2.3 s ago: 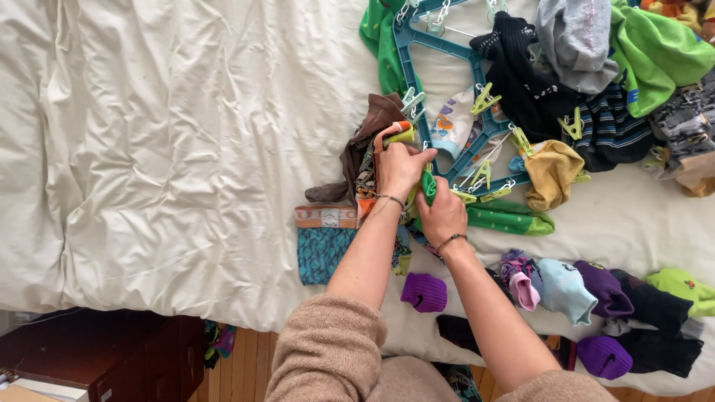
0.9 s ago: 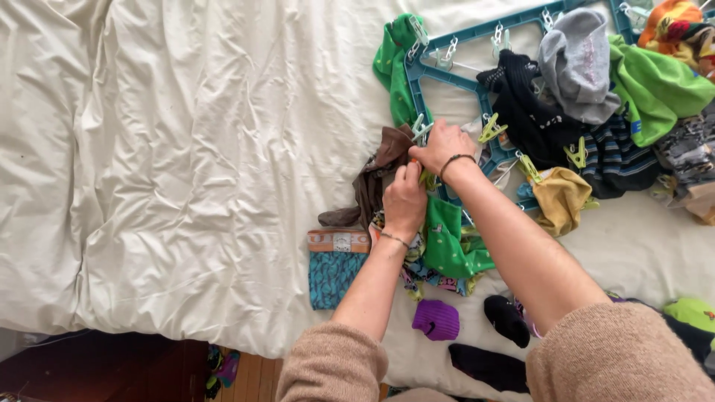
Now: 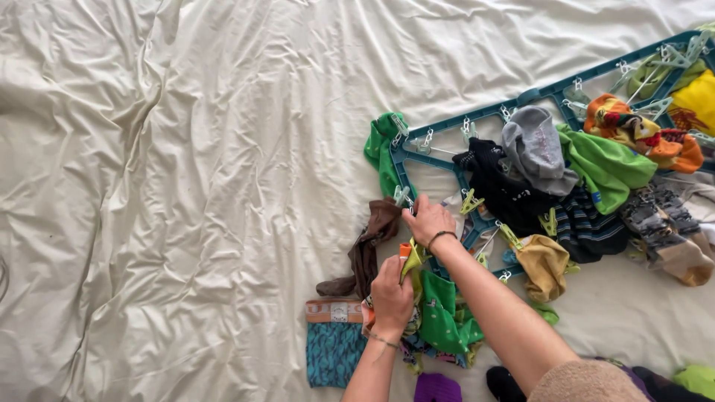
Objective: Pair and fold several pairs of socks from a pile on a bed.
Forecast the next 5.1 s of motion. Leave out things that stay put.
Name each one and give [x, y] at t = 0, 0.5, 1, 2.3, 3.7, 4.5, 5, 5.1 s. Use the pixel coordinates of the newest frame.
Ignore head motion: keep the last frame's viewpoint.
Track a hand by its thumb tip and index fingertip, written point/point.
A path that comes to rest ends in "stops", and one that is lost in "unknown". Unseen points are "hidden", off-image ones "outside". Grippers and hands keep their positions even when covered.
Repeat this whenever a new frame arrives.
orange, blue and pink patterned sock: [371, 310] [364, 371] [452, 361] [504, 350] stops
lime green and blue cartoon socks: [413, 279] [384, 331] outside [582, 363] hidden hidden hidden hidden
left hand: [408, 268]/[404, 258] [366, 309]/[366, 288] outside/[462, 370] [404, 336]/[392, 332] unknown
right hand: [404, 211]/[421, 206] [435, 309]/[421, 284] outside/[464, 361] [633, 393]/[608, 367] unknown

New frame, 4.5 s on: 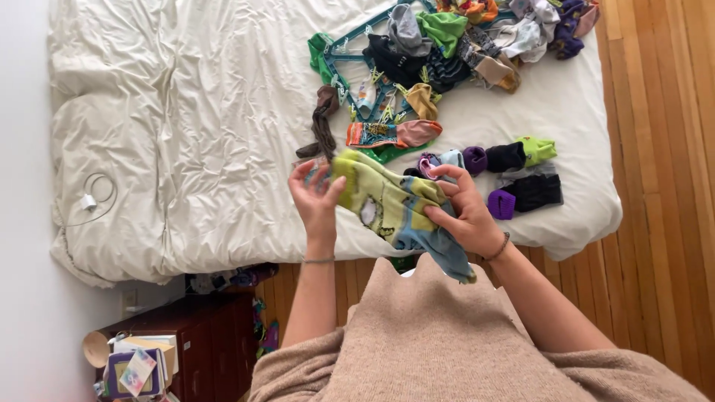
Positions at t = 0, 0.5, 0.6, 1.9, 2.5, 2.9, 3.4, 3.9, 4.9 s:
lime green and blue cartoon socks: [400, 210] [439, 236] [437, 232] [432, 203] [423, 225] [423, 229] [424, 213] [430, 200] [446, 195]
left hand: [340, 179]/[315, 162] [435, 224]/[427, 211] [432, 214]/[420, 205] [379, 172]/[362, 187] [397, 195]/[371, 184] [401, 208]/[376, 190] [408, 188]/[393, 184] [435, 223]/[429, 177] [413, 183]/[419, 163]
right hand: [427, 213]/[430, 174] [446, 211]/[436, 194] [449, 209]/[439, 201] [495, 202]/[475, 194] [500, 253]/[432, 206] [470, 196]/[428, 214] [456, 217]/[437, 220] [435, 207]/[425, 202] [455, 221]/[444, 217]

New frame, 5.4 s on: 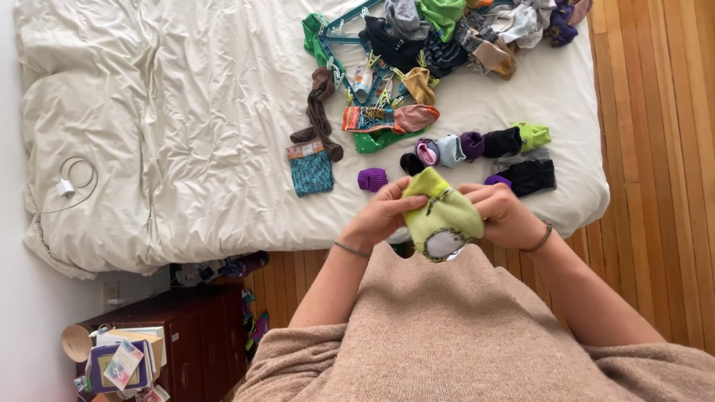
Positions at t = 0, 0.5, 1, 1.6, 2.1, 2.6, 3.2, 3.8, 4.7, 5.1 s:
lime green and blue cartoon socks: [441, 218] [426, 184] [429, 191] [434, 191] [416, 184] [424, 198] [435, 198] [427, 220] [444, 256] [416, 208]
left hand: [425, 200]/[434, 185] [424, 186]/[412, 175] [418, 184]/[417, 168] [438, 210]/[427, 167] [410, 189]/[403, 173] [398, 178]/[424, 172] [428, 200]/[437, 188] [424, 219]/[404, 199] [441, 229]/[443, 223] [403, 183]/[402, 178]
right hand: [453, 232]/[449, 225] [441, 186]/[434, 163] [444, 196]/[438, 165] [445, 199]/[443, 164] [440, 192]/[442, 179] [457, 162]/[443, 166] [462, 180]/[434, 177] [428, 227]/[439, 202] [435, 252]/[421, 235] [418, 203]/[418, 199]

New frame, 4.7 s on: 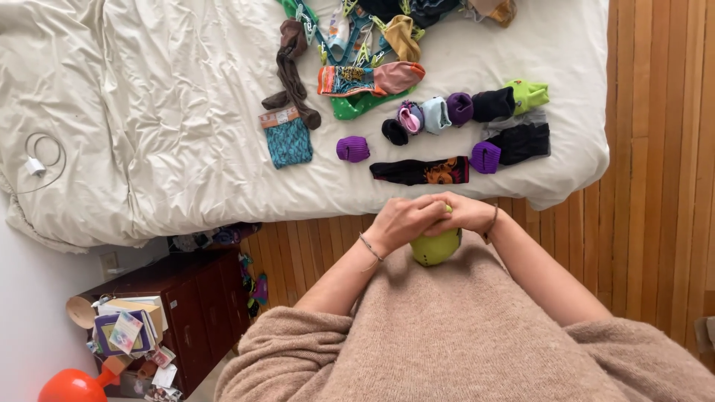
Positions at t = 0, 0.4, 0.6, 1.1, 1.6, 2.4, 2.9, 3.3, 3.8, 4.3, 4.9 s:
lime green and blue cartoon socks: [436, 240] [411, 178] [401, 149] [389, 132] [388, 133] [401, 122] [438, 98] [436, 102] [438, 104] [424, 106] [424, 106]
black rolled socks: [394, 132] [394, 132] [394, 132] [394, 132] [394, 132] [429, 141] [468, 139] [455, 147] stops
pink and purple patterned rolled socks: [410, 116] [410, 116] [410, 116] [410, 116] [420, 119] [443, 130] [483, 131] [479, 135] [474, 142] stops
bright purple ribbed rolled socks: [353, 148] [353, 148] [353, 148] [353, 148] [353, 148] [353, 148] [353, 148] [353, 148] [353, 148] [353, 148] [374, 131]
left hand: [434, 211]/[436, 206] [393, 159]/[393, 154] [372, 167]/[372, 163] [365, 171]/[364, 166] [419, 150]/[388, 118] [407, 142]/[405, 114] [455, 130]/[442, 82] [446, 136]/[422, 86] [452, 116]/[447, 103] [425, 128]/[409, 124] [377, 149]/[371, 150]
right hand: [428, 234]/[414, 213] [413, 174]/[413, 167] [404, 156]/[413, 145] [390, 139]/[404, 135] [420, 138]/[410, 119] [430, 150]/[435, 135] [467, 146]/[478, 133] [463, 148]/[485, 121] [457, 153]/[473, 130] [451, 145]/[459, 133] [369, 162]/[375, 125]

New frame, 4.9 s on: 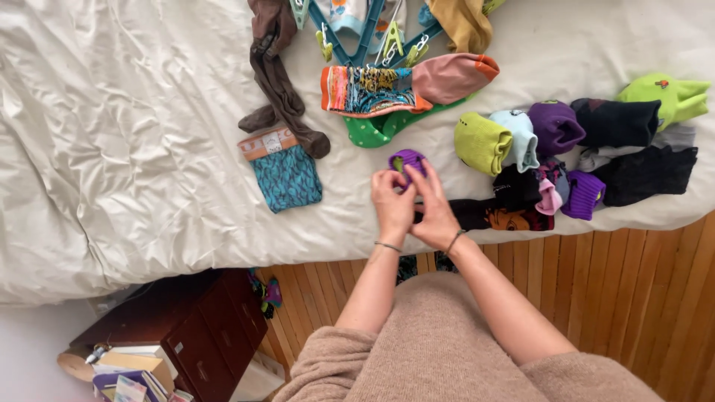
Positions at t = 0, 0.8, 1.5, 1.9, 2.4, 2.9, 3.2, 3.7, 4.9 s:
bright purple ribbed rolled socks: [408, 166] [443, 149] [444, 152] [438, 145] [445, 130] stops
white patterned socks with light blue cuffs: [346, 13] [346, 13] [346, 13] [346, 13] [346, 13] outside outside [340, 23] [446, 275]
left hand: [411, 182]/[403, 185] [445, 155]/[419, 137] [449, 170]/[432, 140] [448, 160]/[421, 129] [387, 109]/[383, 103] [381, 7]/outside [383, 7]/[374, 2] [324, 21]/[324, 5] [400, 270]/[402, 245]
right hand: [401, 218]/[409, 164] [434, 193]/[451, 159] [452, 166]/[462, 148] [448, 157]/[457, 139] [420, 117]/[423, 102] [388, 22]/[393, 8] [389, 27]/[397, 10] [373, 23]/[382, 10] [479, 331]/[471, 304]

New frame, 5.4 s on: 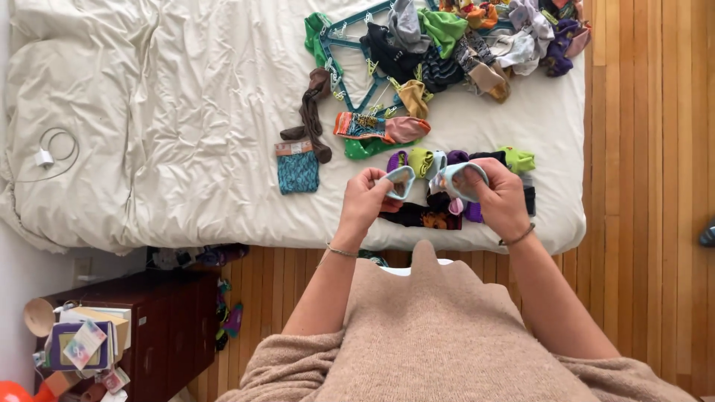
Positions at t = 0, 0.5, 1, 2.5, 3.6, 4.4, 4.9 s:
white patterned socks with light blue cuffs: [433, 180] [430, 184] [420, 201] [380, 195] [388, 178] [410, 177] [425, 175]
left hand: [394, 182]/[391, 178] [388, 181]/[388, 159] [411, 190]/[414, 176] [379, 179]/[383, 175] [380, 181]/[363, 152] [398, 189]/[382, 192] [398, 180]/[386, 183]
right hand: [467, 171]/[461, 169] [476, 177]/[491, 182] [432, 202]/[440, 187] [401, 219]/[399, 198] [424, 167]/[419, 173] [444, 153]/[428, 161] [461, 158]/[441, 158]

